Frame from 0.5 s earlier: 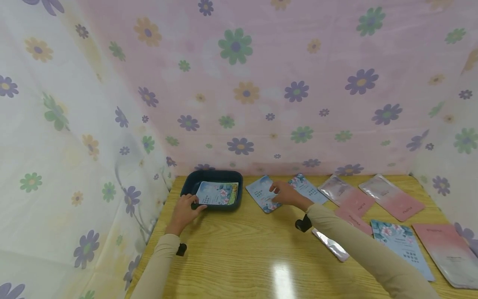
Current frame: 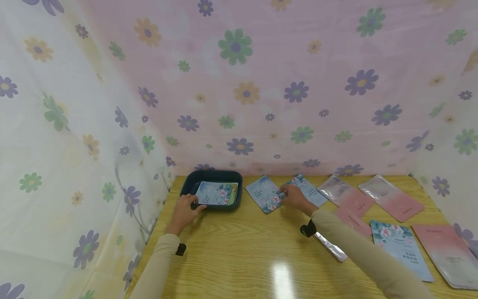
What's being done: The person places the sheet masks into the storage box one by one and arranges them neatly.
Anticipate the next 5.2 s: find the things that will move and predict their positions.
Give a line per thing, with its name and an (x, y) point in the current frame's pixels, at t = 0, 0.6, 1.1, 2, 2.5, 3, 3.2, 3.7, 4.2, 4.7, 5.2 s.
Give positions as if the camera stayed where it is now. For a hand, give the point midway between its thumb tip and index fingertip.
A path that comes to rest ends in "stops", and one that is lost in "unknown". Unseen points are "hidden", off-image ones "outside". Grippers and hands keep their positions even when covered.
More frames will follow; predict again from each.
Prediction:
blue floral sheet mask packet: (266, 194) (265, 194) (266, 193) (270, 192) (270, 198) (273, 196) (274, 193) (276, 183) (267, 178) (254, 176) (244, 176)
right hand: (286, 198) (287, 200) (286, 204) (289, 195) (291, 198) (294, 195) (295, 194) (295, 185) (288, 177) (276, 175) (265, 174)

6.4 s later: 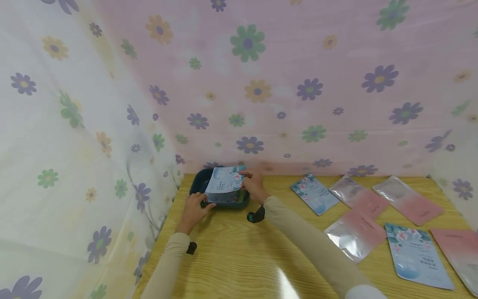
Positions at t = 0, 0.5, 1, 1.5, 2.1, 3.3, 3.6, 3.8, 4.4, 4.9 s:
blue floral sheet mask packet: (226, 179) (223, 185) (221, 190) stops
right hand: (246, 178) (241, 183) (239, 188) (235, 191) (233, 192) (268, 194) (280, 195) (289, 195) (319, 199) (341, 206)

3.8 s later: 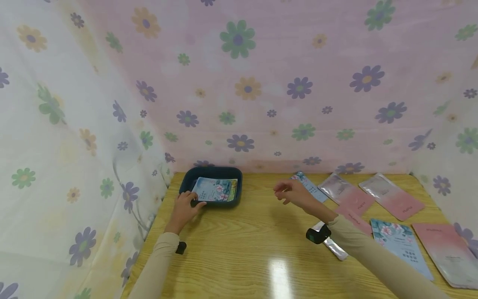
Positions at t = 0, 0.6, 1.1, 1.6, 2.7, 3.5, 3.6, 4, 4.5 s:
pink and silver sheet mask packet: (349, 221) (349, 221) (349, 221) (349, 221) (346, 233) (335, 235) (334, 235) (326, 230) (315, 216)
right hand: (279, 193) (309, 197) (329, 203) (348, 209) (359, 219) (350, 223) (349, 223) (341, 216) (332, 206)

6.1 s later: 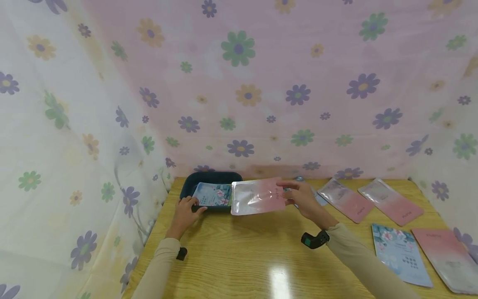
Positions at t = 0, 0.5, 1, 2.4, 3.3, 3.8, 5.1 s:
pink and silver sheet mask packet: (258, 196) (244, 191) (233, 187) (212, 192) stops
right hand: (285, 189) (270, 186) (258, 182) (232, 187) (228, 197) (231, 194) (290, 202)

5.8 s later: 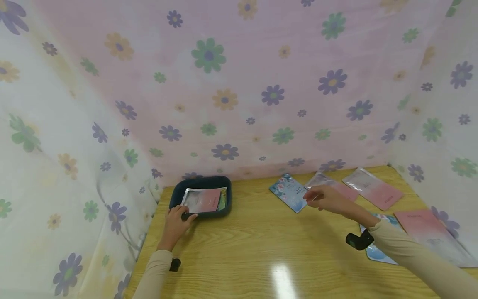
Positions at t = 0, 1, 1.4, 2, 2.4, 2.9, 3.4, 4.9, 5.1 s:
blue floral sheet mask packet: (383, 237) (383, 237) (383, 237) (385, 239) (378, 242) (368, 245) (347, 245) (299, 217) (293, 212)
right hand: (310, 202) (350, 209) (365, 215) (379, 223) (379, 223) (378, 227) (361, 225) (321, 201) (316, 195)

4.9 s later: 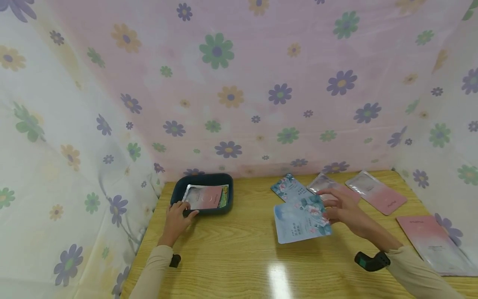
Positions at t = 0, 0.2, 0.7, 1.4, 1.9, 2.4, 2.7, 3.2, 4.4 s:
blue floral sheet mask packet: (302, 219) (296, 213) (283, 207) (258, 196) (242, 192) (232, 192) (228, 190) (218, 190) (200, 195)
right hand: (324, 203) (319, 197) (306, 197) (281, 189) (265, 186) (254, 185) (249, 185) (238, 184) (218, 191)

